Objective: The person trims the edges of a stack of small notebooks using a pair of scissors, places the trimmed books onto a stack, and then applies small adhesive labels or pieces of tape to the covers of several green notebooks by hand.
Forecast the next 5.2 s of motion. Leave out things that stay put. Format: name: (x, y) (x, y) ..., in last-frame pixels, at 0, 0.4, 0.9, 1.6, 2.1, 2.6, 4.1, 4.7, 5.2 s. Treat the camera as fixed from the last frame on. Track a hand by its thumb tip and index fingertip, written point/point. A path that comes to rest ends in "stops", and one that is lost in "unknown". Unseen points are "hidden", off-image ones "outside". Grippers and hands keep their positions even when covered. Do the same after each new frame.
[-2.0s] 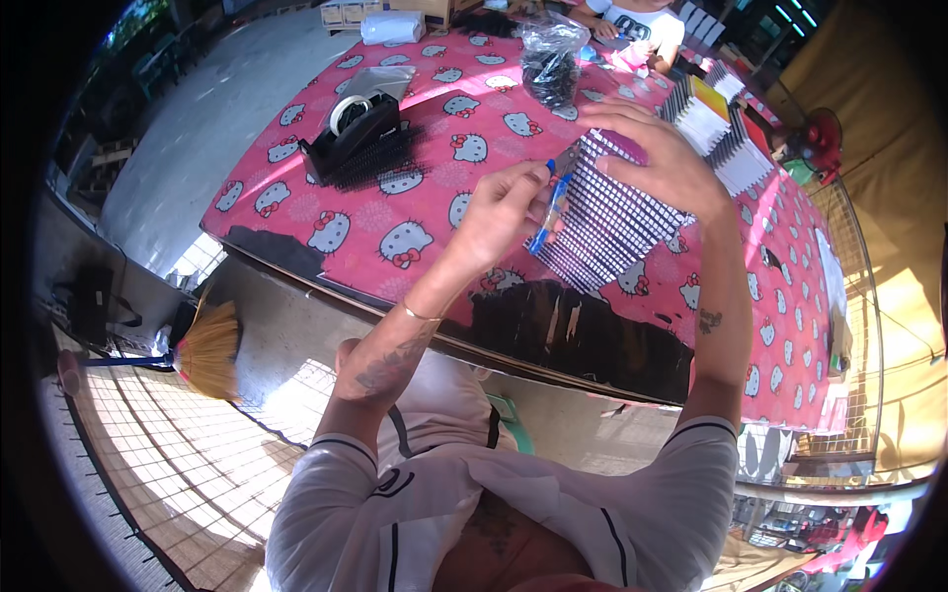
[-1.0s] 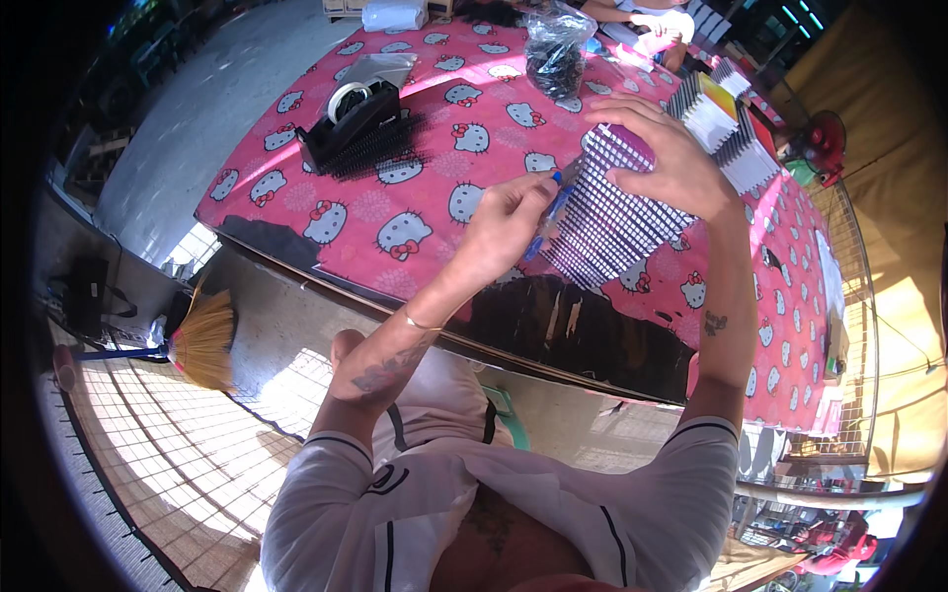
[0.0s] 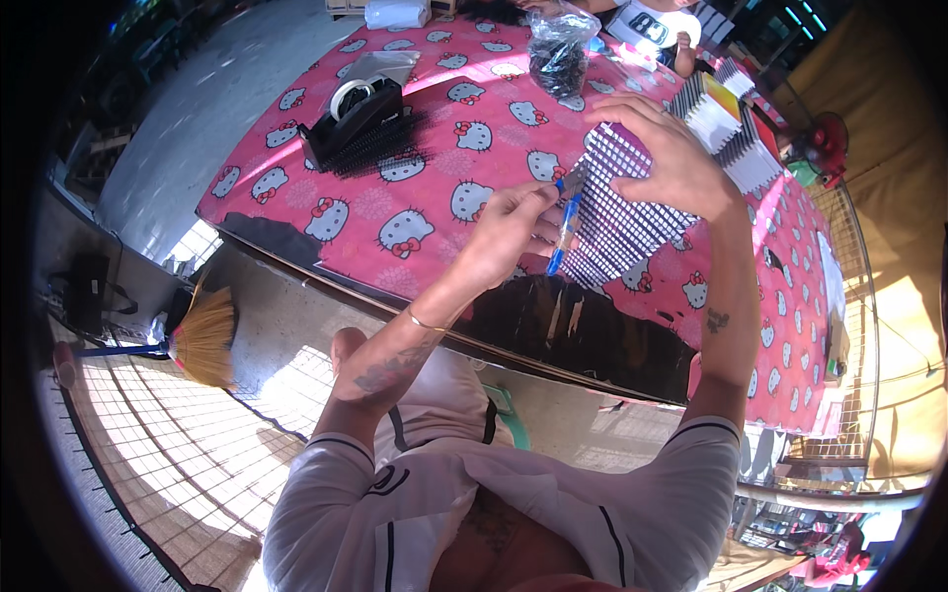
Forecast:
blue-handled cutting pliers: (567, 204) (563, 194) (556, 197) (554, 199) (553, 198) (551, 206) (547, 236) stops
left hand: (544, 188)/(563, 197) (563, 202)/(553, 168) (556, 205)/(546, 183) (544, 208)/(545, 185) (539, 202)/(549, 198) (546, 215)/(540, 186) (528, 216)/(544, 227) (523, 220)/(537, 227) (525, 223)/(541, 237)

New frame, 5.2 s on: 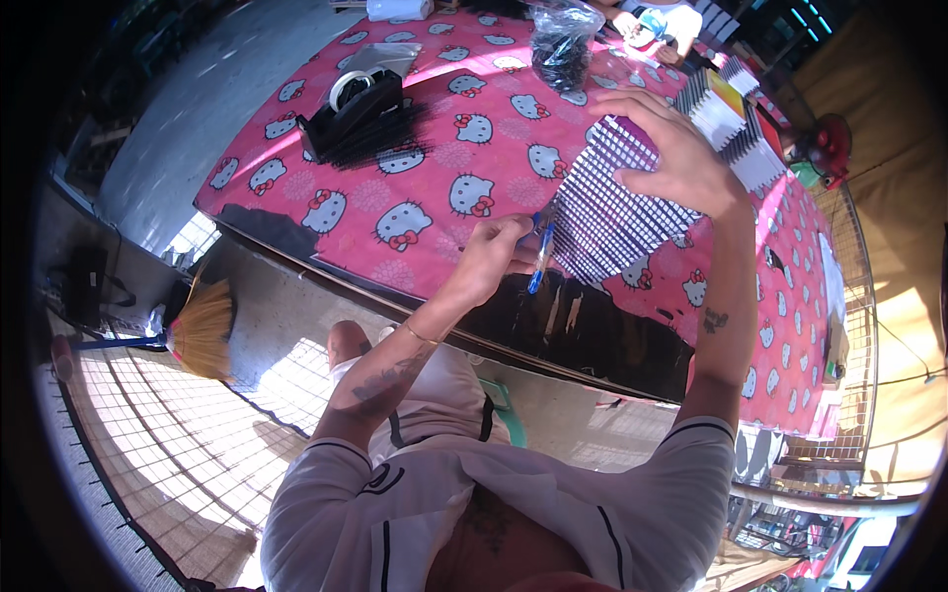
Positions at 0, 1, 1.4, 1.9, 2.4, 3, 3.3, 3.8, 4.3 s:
blue-handled cutting pliers: (544, 235) (532, 226) (534, 240) (534, 248) (530, 229) (530, 232) (529, 235) (526, 255) (529, 238)
left hand: (524, 217)/(540, 232) (530, 230)/(530, 204) (517, 223)/(533, 238) (519, 232)/(530, 248) (522, 230)/(526, 238) (528, 248)/(528, 223) (526, 244)/(526, 225) (512, 239)/(523, 249) (523, 244)/(524, 253)

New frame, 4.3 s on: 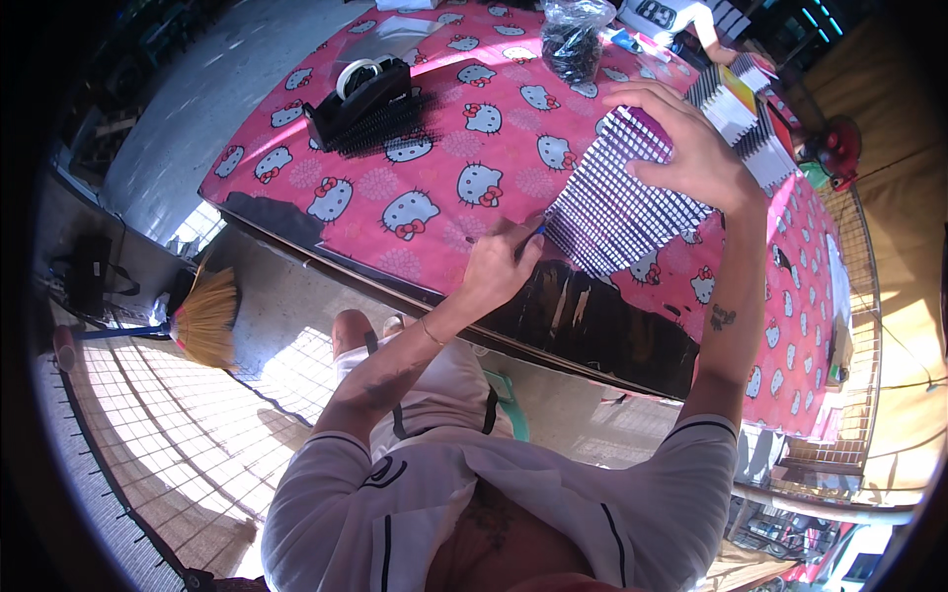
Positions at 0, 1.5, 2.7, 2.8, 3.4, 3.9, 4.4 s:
blue-handled cutting pliers: (538, 229) (531, 232) (529, 231) (519, 252) stops
left hand: (531, 235)/(532, 245) (526, 236)/(524, 247) (521, 230)/(516, 234) (516, 225)/(518, 238) (514, 226)/(520, 246) stops

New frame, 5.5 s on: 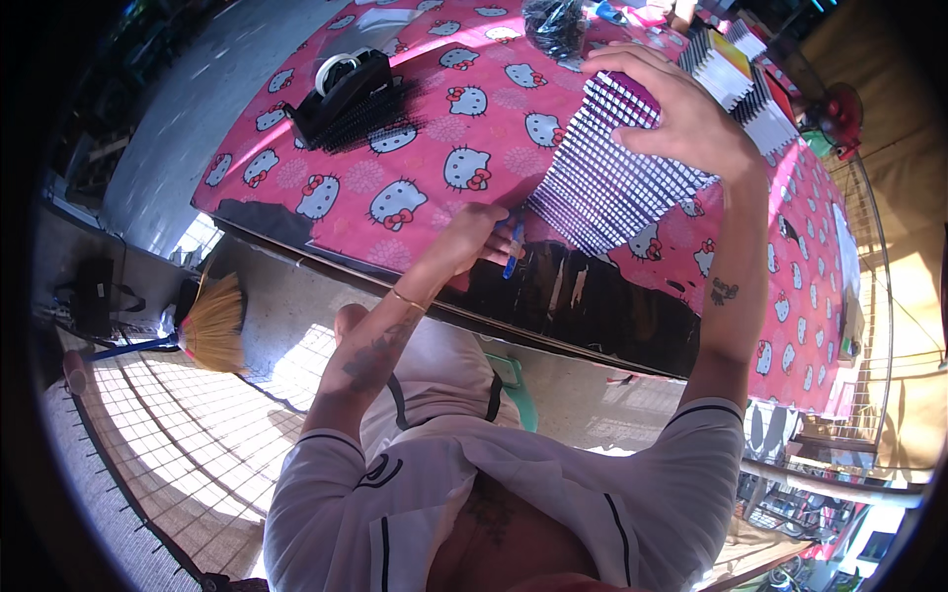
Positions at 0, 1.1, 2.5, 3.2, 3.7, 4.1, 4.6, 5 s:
blue-handled cutting pliers: (517, 235) (511, 233) (419, 188) (422, 187) (439, 147) (522, 113) (536, 113) (537, 106)
stack of purple spiral notebooks: (615, 163) (613, 166) (636, 151) (577, 144) stops
left hand: (503, 209)/(514, 230) (502, 210)/(509, 226) (576, 239)/(554, 214) (440, 214)/(437, 176) (442, 142)/(463, 135) (531, 96)/(552, 106) (538, 95)/(554, 115) (544, 86)/(563, 109)
right hand: (626, 130)/(595, 70) (626, 128)/(594, 69) (639, 202)/(621, 198) (523, 221)/(531, 212) (525, 63)/(509, 48) (520, 47)/(522, 34) (526, 39)/(531, 32) (526, 38)/(534, 30)

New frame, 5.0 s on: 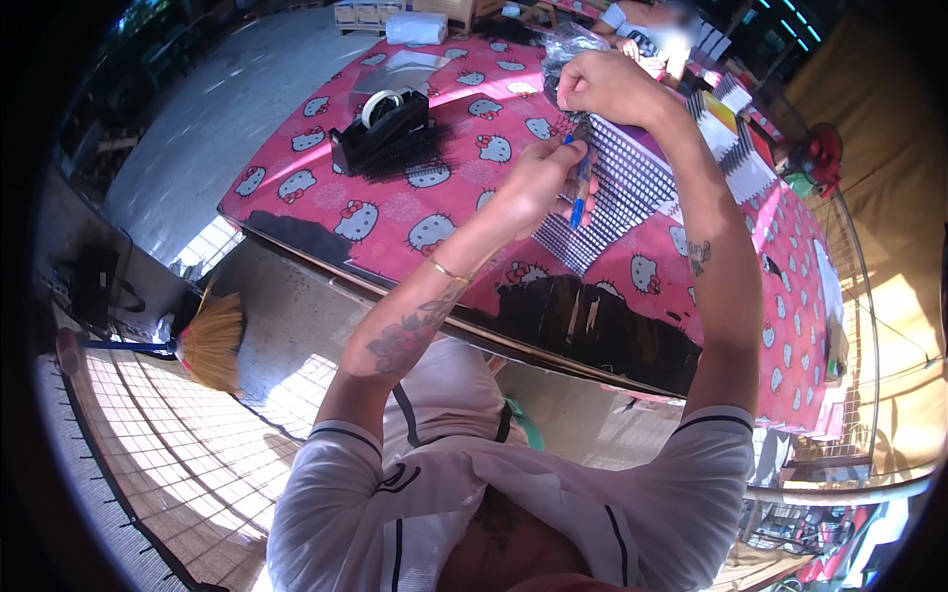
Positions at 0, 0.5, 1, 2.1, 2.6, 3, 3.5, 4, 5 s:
blue-handled cutting pliers: (579, 158) (577, 170) (579, 167) (578, 180) (566, 175) (564, 181) (560, 189) (562, 192) (552, 200)
left hand: (582, 143)/(592, 161) (575, 155)/(581, 174) (578, 147)/(585, 165) (578, 161)/(586, 177) (567, 157)/(574, 174) (559, 163)/(568, 182) (557, 170)/(567, 188) (558, 177)/(565, 195) (554, 184)/(559, 203)
right hand: (566, 101)/(570, 94) (560, 112)/(556, 102) (566, 118)/(569, 108) (551, 122)/(572, 107) (552, 126)/(564, 112) (546, 128)/(559, 119) (546, 140)/(553, 127) (550, 145)/(555, 131) (521, 115)/(525, 105)

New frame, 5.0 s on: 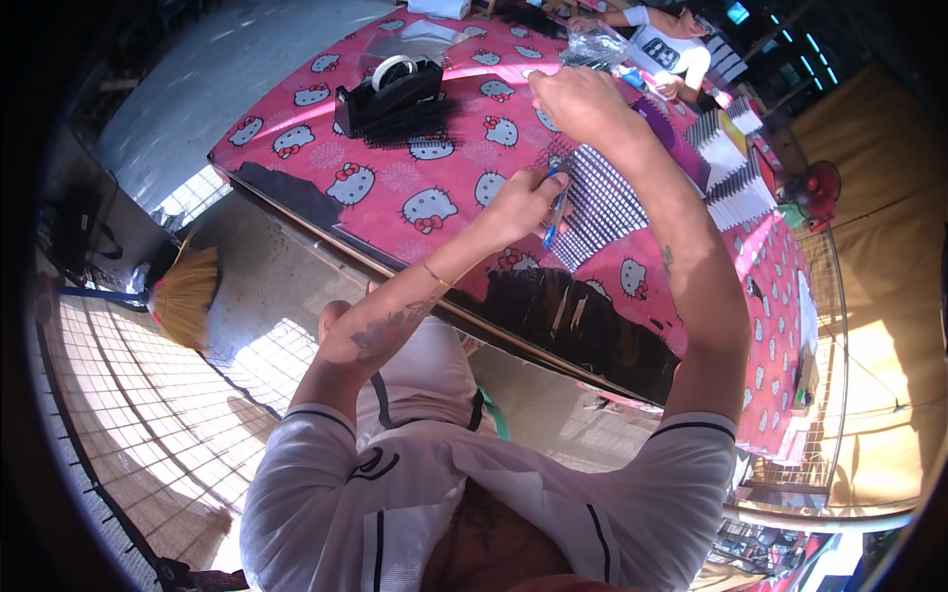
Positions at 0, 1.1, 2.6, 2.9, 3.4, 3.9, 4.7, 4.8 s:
blue-handled cutting pliers: (560, 191) (555, 196) (551, 194) (546, 202) (544, 205) (543, 196) (535, 196) (535, 199)
left hand: (563, 175)/(564, 195) (557, 183)/(559, 203) (551, 183)/(553, 200) (549, 190)/(549, 204) (548, 196)/(547, 211) (549, 192)/(548, 203) (542, 194)/(538, 209) (542, 199)/(538, 213)
right hand: (541, 101)/(547, 92) (556, 142)/(556, 132) (556, 149)/(548, 138) (553, 145)/(545, 136) (547, 150)/(541, 142) (549, 161)/(543, 152) stops

